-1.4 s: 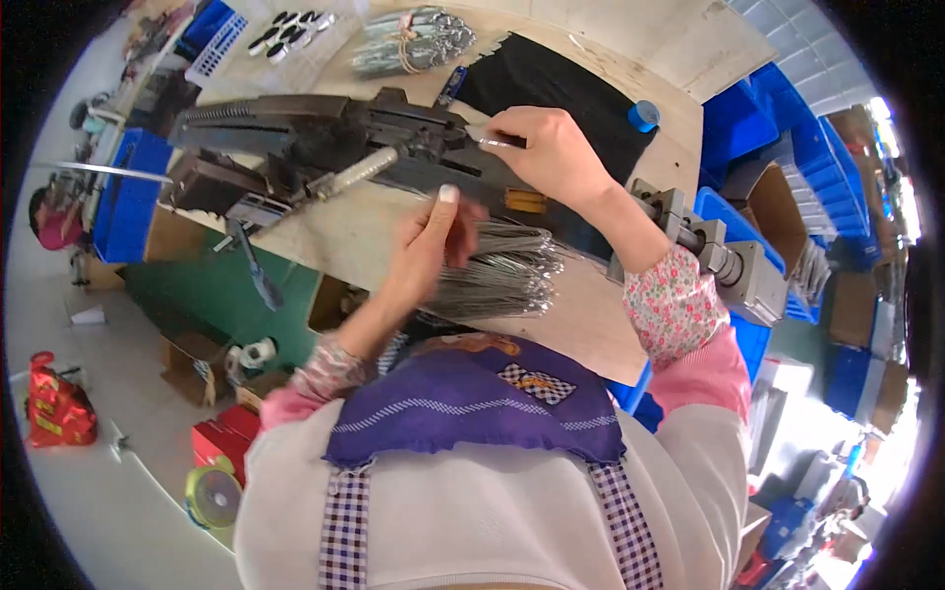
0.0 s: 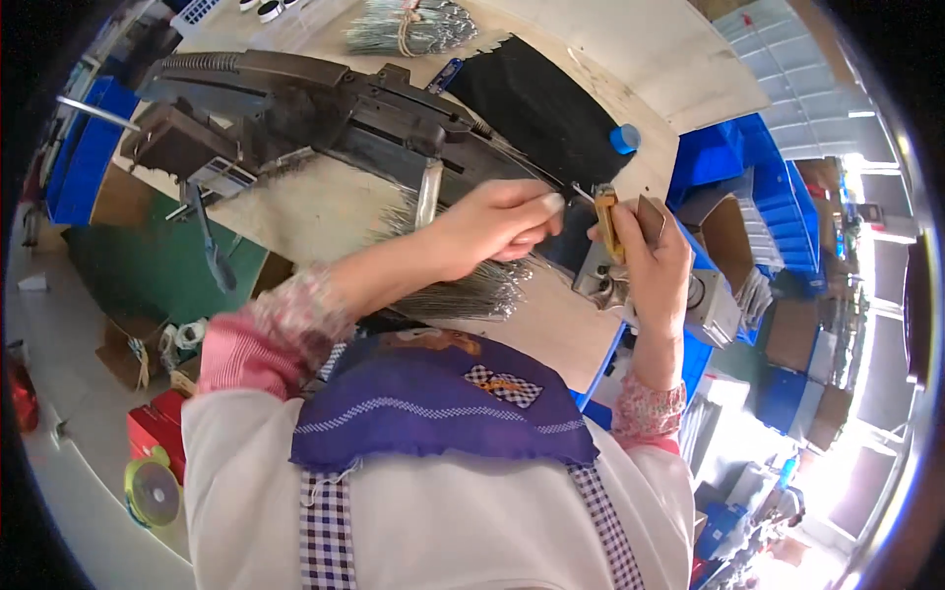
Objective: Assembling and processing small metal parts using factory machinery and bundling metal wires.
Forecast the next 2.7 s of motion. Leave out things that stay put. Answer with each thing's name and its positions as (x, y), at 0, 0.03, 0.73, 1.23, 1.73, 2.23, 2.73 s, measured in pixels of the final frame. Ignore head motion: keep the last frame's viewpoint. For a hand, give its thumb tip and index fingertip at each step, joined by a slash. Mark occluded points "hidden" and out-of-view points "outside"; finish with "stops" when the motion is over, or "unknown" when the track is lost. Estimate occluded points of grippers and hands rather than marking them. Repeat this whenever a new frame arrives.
yellow-brown slotted block: (608, 223) (610, 219) (529, 174) (512, 145) (502, 150) stops
flat dark metal plate: (650, 220) (652, 217) (549, 143) (578, 112) (516, 149) (519, 148) (511, 141)
left hand: (558, 206)/(549, 234) (560, 201)/(552, 228) (509, 159)/(521, 180) (470, 122)/(540, 154) (439, 127)/(513, 143) (445, 113)/(522, 144) (436, 119)/(508, 140)
right hand: (618, 209)/(615, 212) (621, 212)/(619, 212) (540, 158)/(530, 142) (570, 139)/(575, 106) (544, 163)/(537, 148) (552, 161)/(545, 149) (540, 154)/(533, 141)

